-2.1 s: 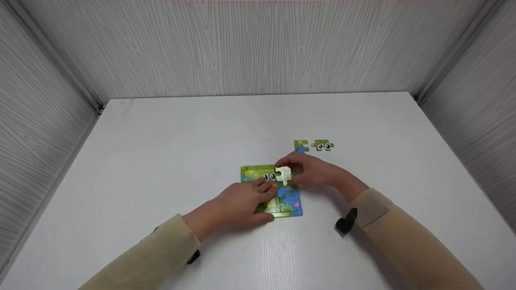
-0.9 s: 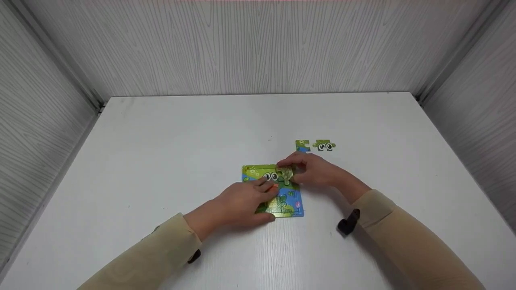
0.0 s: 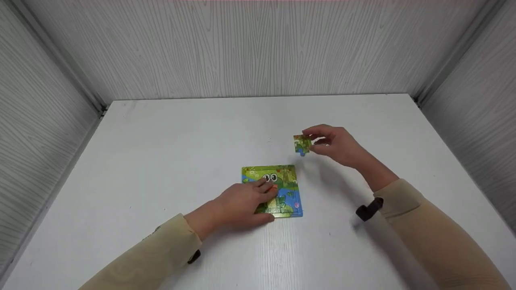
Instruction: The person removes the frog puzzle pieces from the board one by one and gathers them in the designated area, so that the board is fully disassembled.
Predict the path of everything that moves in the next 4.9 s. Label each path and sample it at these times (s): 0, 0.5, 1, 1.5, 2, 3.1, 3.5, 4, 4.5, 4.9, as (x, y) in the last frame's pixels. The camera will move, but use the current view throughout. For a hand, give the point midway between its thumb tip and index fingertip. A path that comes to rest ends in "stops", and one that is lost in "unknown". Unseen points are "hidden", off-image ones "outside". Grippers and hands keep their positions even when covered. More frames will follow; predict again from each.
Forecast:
green corner puzzle piece with tree: (303, 143) (328, 132) (342, 135) (346, 141) (347, 143) (346, 146) stops
right hand: (302, 137) (329, 127) (341, 130) (345, 135) (347, 137) (345, 141) (344, 141) (345, 140) (341, 135) (316, 141)

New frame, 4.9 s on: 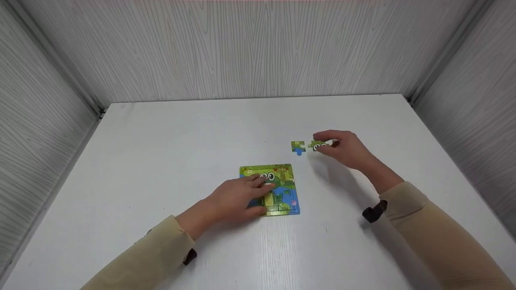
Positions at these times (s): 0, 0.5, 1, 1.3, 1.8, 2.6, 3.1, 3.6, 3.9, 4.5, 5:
left hand: (267, 194) (246, 184) stops
right hand: (311, 139) (276, 159) (255, 179) (253, 183) (254, 186) (255, 186) (254, 185) (256, 184) (256, 184) (255, 182) (254, 188)

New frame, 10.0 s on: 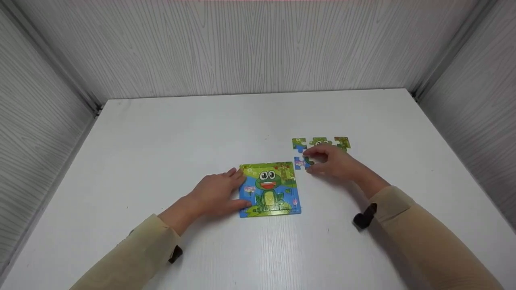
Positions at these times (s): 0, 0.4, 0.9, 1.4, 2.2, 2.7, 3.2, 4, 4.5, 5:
right hand: (302, 158) (302, 152) (281, 162) (265, 181) (264, 182) (264, 182) (265, 182) (269, 179) (269, 179) (265, 182)

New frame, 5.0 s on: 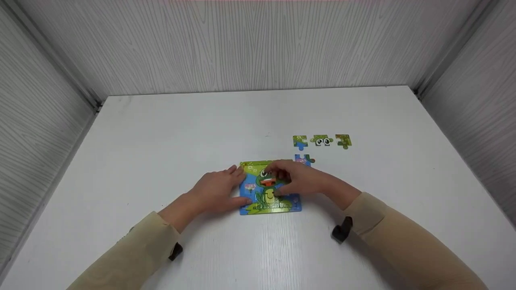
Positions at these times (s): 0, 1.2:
puzzle piece with red frog mouth: (268, 185) (268, 174)
right hand: (265, 180) (266, 169)

